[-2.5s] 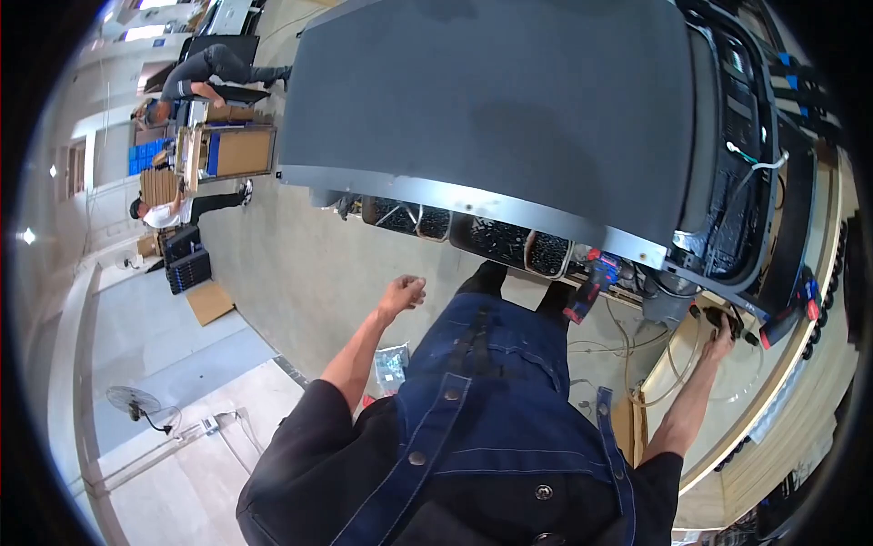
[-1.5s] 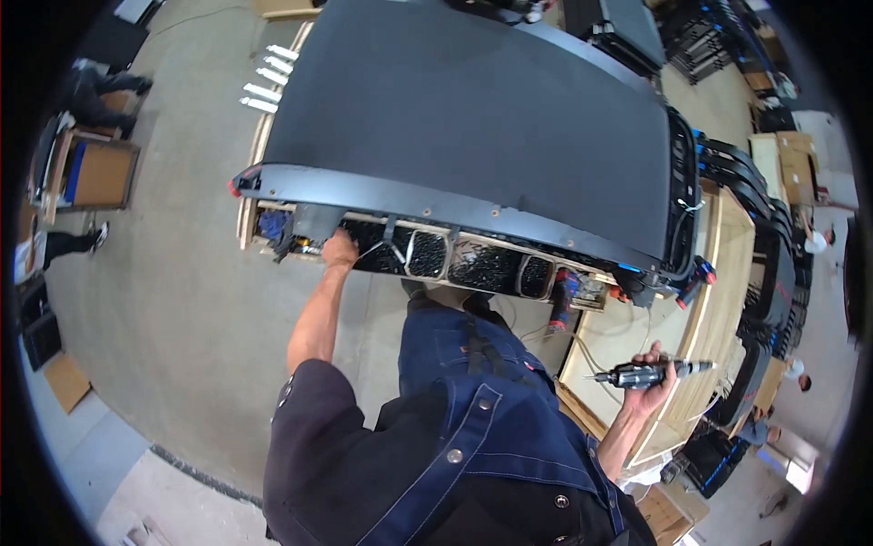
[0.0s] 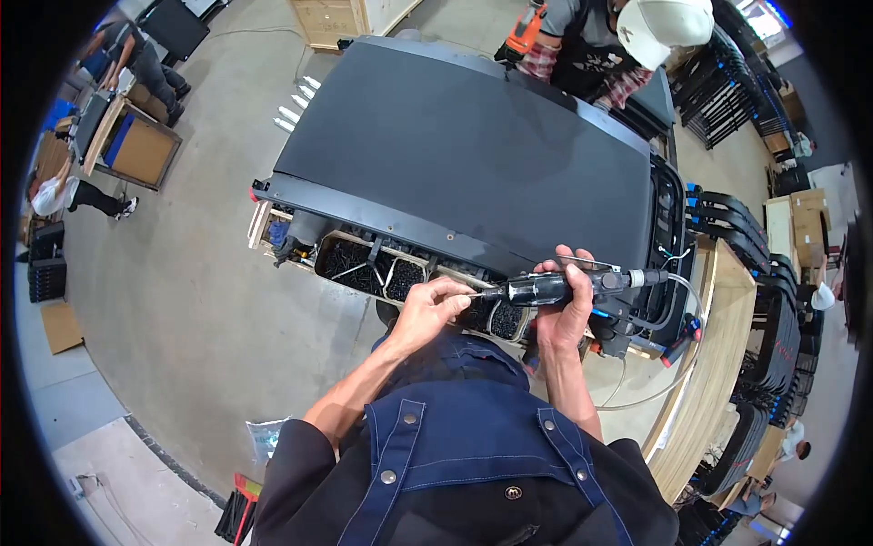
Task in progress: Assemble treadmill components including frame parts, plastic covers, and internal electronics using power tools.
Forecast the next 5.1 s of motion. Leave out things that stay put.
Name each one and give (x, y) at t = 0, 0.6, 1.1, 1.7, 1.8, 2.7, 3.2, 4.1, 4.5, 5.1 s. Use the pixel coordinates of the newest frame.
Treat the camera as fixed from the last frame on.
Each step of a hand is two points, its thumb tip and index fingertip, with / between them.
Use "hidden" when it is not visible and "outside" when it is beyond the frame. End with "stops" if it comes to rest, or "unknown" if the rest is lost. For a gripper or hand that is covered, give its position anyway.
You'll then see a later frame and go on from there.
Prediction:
black pneumatic screwdriver: (559, 287) (506, 208) (468, 199) (473, 217) (473, 217) (473, 217) (473, 217) (473, 217) (483, 205) (493, 215)
flat metal wrench: (351, 269) (351, 269) (351, 269) hidden hidden (383, 352) (435, 359) (421, 347) (435, 295) (438, 289)
small metal nut: hidden hidden hidden hidden hidden (396, 297) (440, 307) hidden hidden hidden
left hand: (467, 306)/(471, 296) (458, 241)/(473, 253) (391, 223)/(401, 235) (362, 271)/(361, 261) (362, 272)/(362, 263) (383, 300)/(391, 306) (431, 313)/(431, 306) (441, 290)/(440, 295) (450, 243)/(455, 250) (459, 253)/(459, 250)
right hand: (575, 268)/(580, 249) (470, 212)/(488, 180) (435, 220)/(434, 187) (421, 295)/(424, 294) (410, 296)/(415, 291) (405, 295)/(404, 290) (453, 305)/(445, 300) (477, 275)/(482, 252) (441, 232)/(452, 179) (449, 228)/(473, 197)

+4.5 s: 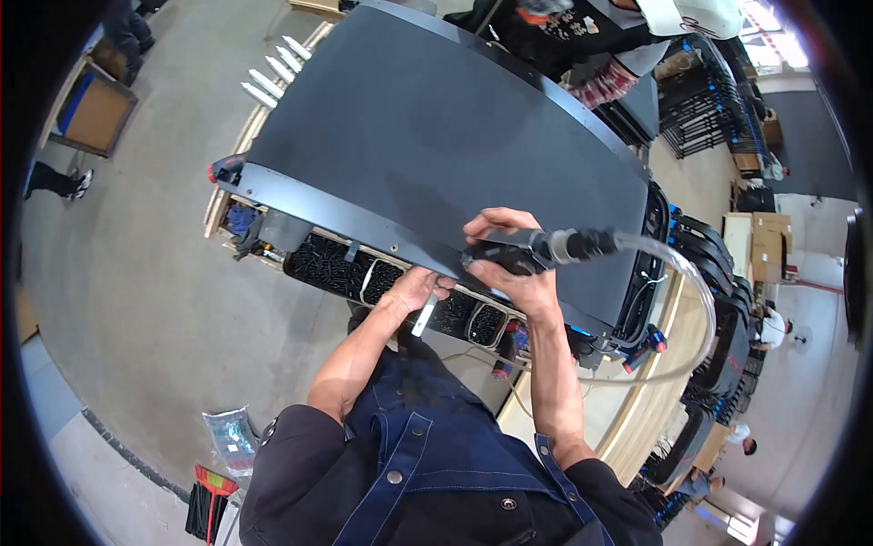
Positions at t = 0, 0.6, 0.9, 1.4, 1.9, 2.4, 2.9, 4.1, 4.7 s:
black pneumatic screwdriver: (525, 253) (536, 267) (532, 268) (522, 265) (544, 265) (591, 389) (620, 433) (600, 362) (600, 362)
flat metal wrench: (426, 311) (425, 300) (429, 306) (429, 308) (352, 279) (328, 261) hidden (321, 269) (321, 269)
orange pneumatic screwdriver: hidden hidden hidden hidden hidden hidden hidden (554, 356) (585, 387)
left hand: (444, 256)/(447, 262) (449, 264)/(450, 260) (456, 275)/(455, 260) (451, 284)/(452, 281) (338, 282)/(338, 277) (326, 271)/(323, 258) (408, 246)/(416, 249) (425, 297)/(420, 299) (431, 317)/(426, 292)
right hand: (469, 272)/(487, 211) (480, 271)/(510, 238) (481, 269)/(510, 246) (472, 272)/(512, 218) (496, 242)/(531, 223) (609, 374)/(611, 368) (619, 419)/(619, 426) (546, 353)/(557, 351) (589, 384)/(587, 383)

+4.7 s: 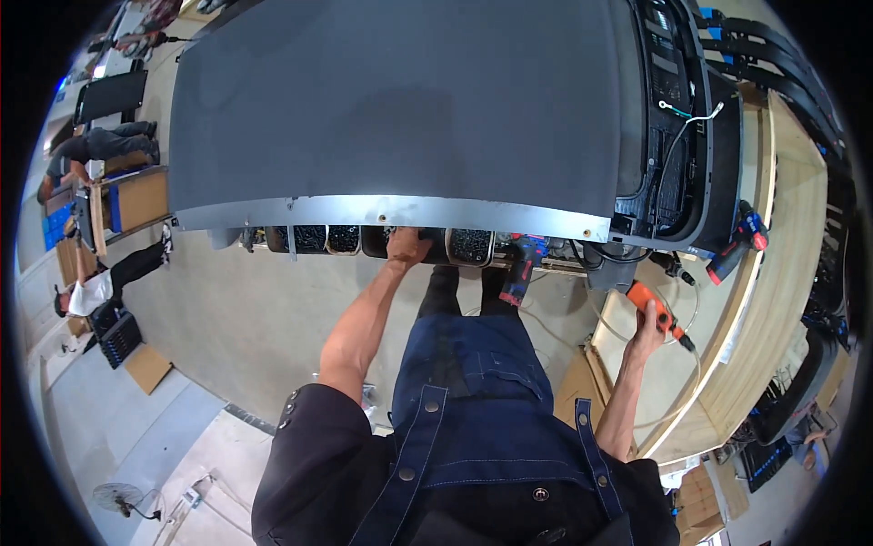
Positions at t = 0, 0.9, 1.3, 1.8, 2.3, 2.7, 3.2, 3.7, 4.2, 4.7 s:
orange pneumatic screwdriver: (652, 307) (643, 423) (594, 430) (512, 396) (562, 388) (648, 366) (675, 343) (685, 289) (669, 259) (672, 253)
left hand: (430, 242)/(417, 216) (410, 235)/(423, 224) (406, 236)/(416, 230) (405, 250)/(416, 242) (430, 300)/(445, 285) (479, 307)/(496, 296) (534, 295)/(539, 286) (579, 217)/(593, 237) (541, 279)/(560, 276) (527, 291)/(539, 296)
right hand: (655, 304)/(658, 300) (673, 432)/(671, 405) (590, 427)/(640, 384) (489, 392)/(541, 331) (537, 380)/(580, 327) (633, 363)/(663, 307) (671, 333)/(691, 296) (623, 269)/(669, 226) (594, 255)/(618, 215) (597, 261)/(626, 209)

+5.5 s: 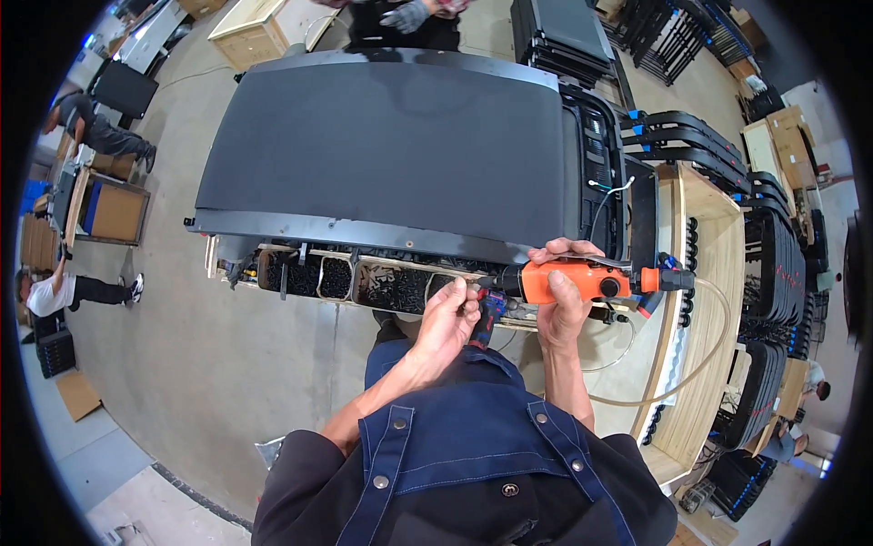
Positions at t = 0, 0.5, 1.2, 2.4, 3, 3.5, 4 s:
orange pneumatic screwdriver: (576, 283) (440, 234) (429, 221) (361, 212) (250, 208) (261, 211) (231, 189)
left hand: (458, 279)/(468, 279) (415, 243)/(424, 253) (385, 278)/(403, 279) (319, 264)/(325, 257) (297, 241)/(308, 248) (282, 268)/(298, 268) (258, 258)/(267, 257)
right hand: (554, 275)/(576, 243) (398, 241)/(415, 203) (394, 234)/(401, 205) (342, 209)/(363, 174) (243, 223)/(233, 199) (253, 226)/(244, 203) (222, 210)/(230, 164)

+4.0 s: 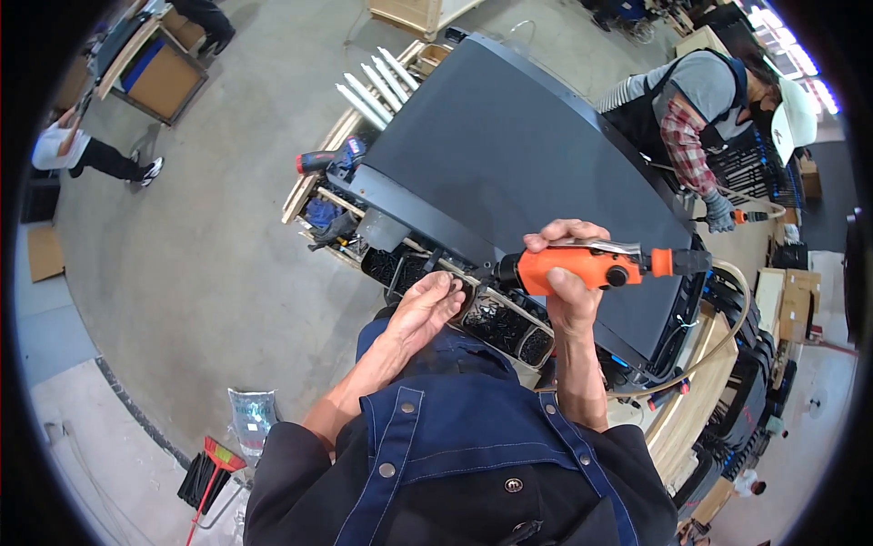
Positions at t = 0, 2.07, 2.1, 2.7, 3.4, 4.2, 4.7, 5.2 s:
orange pneumatic screwdriver: (580, 268) (364, 147) (381, 156) (580, 434) (599, 382) stops
steel roller with black pulley: hidden hidden hidden hidden hidden (681, 433) (643, 404) (676, 428)
left hand: (445, 278)/(452, 280) (397, 262)/(408, 268) (400, 268)/(410, 272) (471, 313)/(468, 311) (443, 334)/(442, 334) (489, 372)/(479, 370) (486, 441)/(476, 440) (609, 434)/(603, 428)
right hand: (550, 275)/(574, 228) (342, 169)/(357, 117) (356, 174)/(378, 121) (586, 424)/(584, 428) (591, 381)/(599, 379) (660, 448)/(657, 444) (617, 391)/(613, 395) (661, 427)/(659, 423)

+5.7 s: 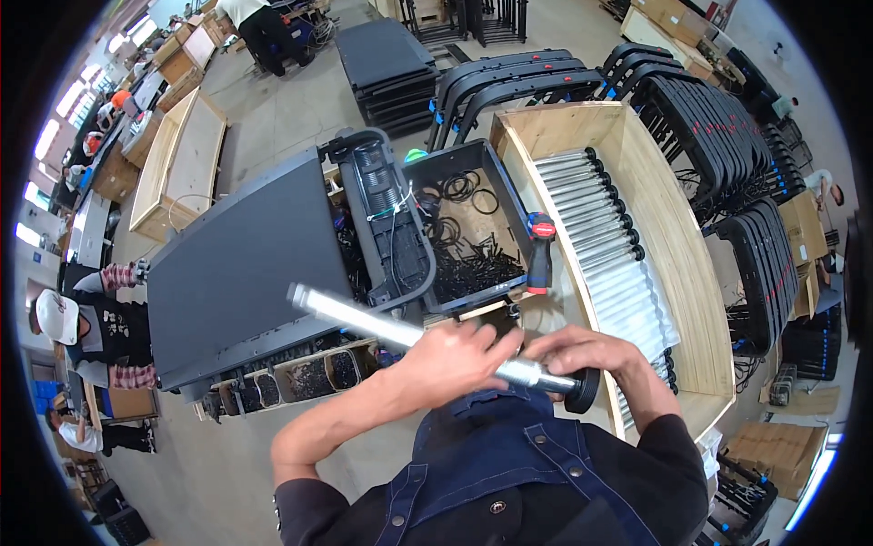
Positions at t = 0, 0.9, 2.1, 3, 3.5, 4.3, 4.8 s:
steel roller with black pulley: (436, 347) (394, 255) (370, 301) (281, 150) (247, 177) (361, 289) (367, 284)
black rubber drive belt: hidden (483, 219) (386, 288) (340, 123) hidden hidden hidden
left hand: (496, 378)/(515, 327) (404, 291)/(414, 294) (384, 293)/(377, 282) (297, 171)/(288, 164) (307, 310)/(305, 313) (384, 316)/(381, 320) (387, 299)/(375, 304)
right hand: (551, 366)/(525, 358) (479, 224)/(480, 221) (401, 313)/(391, 272) (318, 113)/(334, 122) (267, 164)/(289, 167) (338, 136)/(355, 141) (343, 127)/(355, 135)

